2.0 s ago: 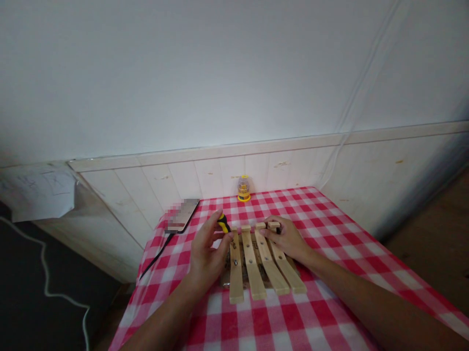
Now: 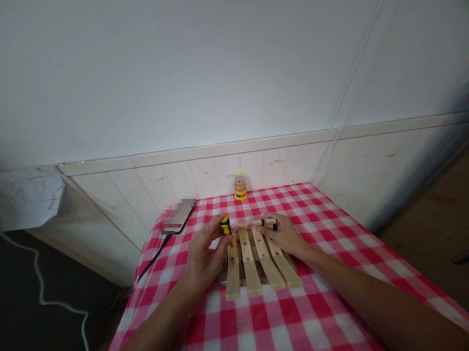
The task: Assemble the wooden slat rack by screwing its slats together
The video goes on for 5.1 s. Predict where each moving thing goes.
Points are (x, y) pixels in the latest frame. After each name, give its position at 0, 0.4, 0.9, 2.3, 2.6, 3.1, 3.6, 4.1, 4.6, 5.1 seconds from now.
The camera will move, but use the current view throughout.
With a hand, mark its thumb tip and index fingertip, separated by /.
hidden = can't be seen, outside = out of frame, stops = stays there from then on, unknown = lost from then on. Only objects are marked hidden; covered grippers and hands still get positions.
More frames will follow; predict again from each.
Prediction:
yellow and black screwdriver: (226, 225) (218, 224) (222, 237) (223, 239) (220, 239) (222, 239) (223, 239) (225, 242) (222, 240) (221, 239)
left hand: (227, 235)/(222, 215) (224, 233)/(211, 211) (227, 245)/(216, 222) (224, 251)/(216, 225) (225, 250)/(214, 226) (226, 249)/(215, 227) (225, 251)/(217, 224) (227, 251)/(222, 229) (225, 251)/(214, 226) (224, 252)/(212, 230)

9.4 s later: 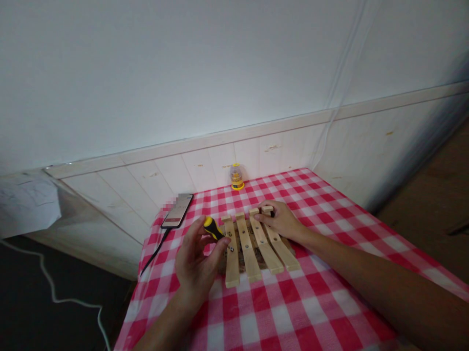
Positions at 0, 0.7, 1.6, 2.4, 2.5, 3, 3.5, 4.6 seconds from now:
yellow and black screwdriver: (214, 229) (219, 229) (223, 232) (222, 231) (221, 230) (226, 234) (224, 233) (219, 232)
left hand: (225, 237)/(205, 218) (226, 239)/(210, 219) (224, 243)/(215, 221) (225, 241)/(212, 215) (224, 240)/(211, 214) (230, 244)/(221, 225) (228, 245)/(218, 224) (226, 240)/(209, 218)

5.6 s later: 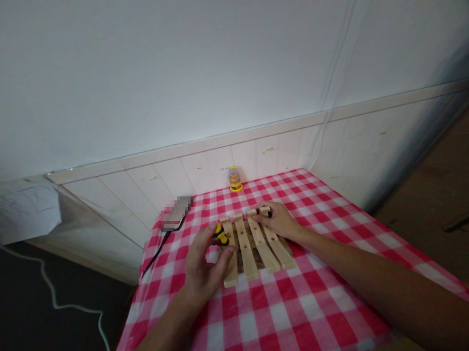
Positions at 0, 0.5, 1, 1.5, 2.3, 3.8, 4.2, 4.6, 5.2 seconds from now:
yellow and black screwdriver: (221, 234) (218, 232) (219, 233) (219, 233) (213, 222) (210, 227) (215, 230) stops
left hand: (226, 246)/(212, 226) (222, 243)/(211, 220) (222, 242)/(210, 219) (223, 245)/(209, 219) (221, 229)/(202, 209) (221, 237)/(200, 214) (223, 239)/(206, 218) (225, 242)/(211, 224) (222, 243)/(212, 219)

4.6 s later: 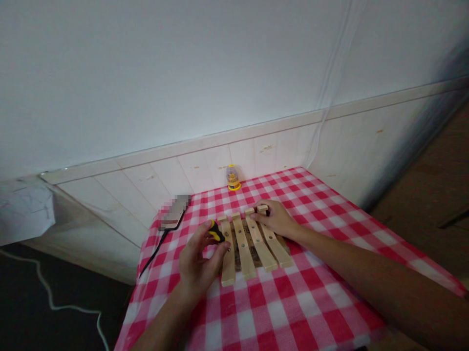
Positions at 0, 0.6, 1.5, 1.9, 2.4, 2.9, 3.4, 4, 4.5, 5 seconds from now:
yellow and black screwdriver: (216, 233) (216, 231) (203, 203) (211, 215) (217, 217) (218, 215) (220, 219) (219, 217) (217, 216) (214, 224)
left hand: (223, 241)/(209, 223) (219, 241)/(209, 218) (212, 215)/(191, 187) (219, 223)/(203, 204) (222, 225)/(211, 207) (219, 223)/(212, 203) (224, 226)/(215, 209) (221, 225)/(212, 204) (221, 225)/(210, 205) (220, 232)/(203, 206)

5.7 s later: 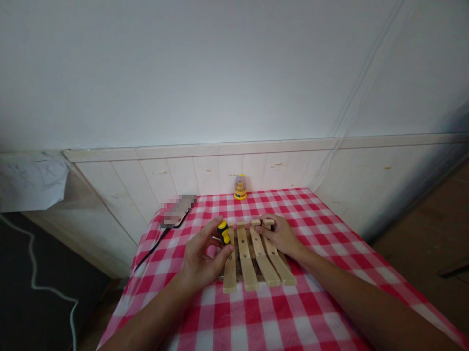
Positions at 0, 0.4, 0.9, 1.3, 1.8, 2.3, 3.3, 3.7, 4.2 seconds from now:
yellow and black screwdriver: (224, 232) (224, 233) (224, 233) (223, 233) (217, 224) (219, 223) (221, 222) (221, 223) (220, 228)
left hand: (229, 242)/(220, 217) (228, 242)/(219, 217) (228, 243)/(224, 215) (226, 242)/(221, 209) (225, 233)/(212, 207) (225, 232)/(212, 210) (225, 232)/(214, 207) (223, 232)/(213, 206) (227, 238)/(214, 211)

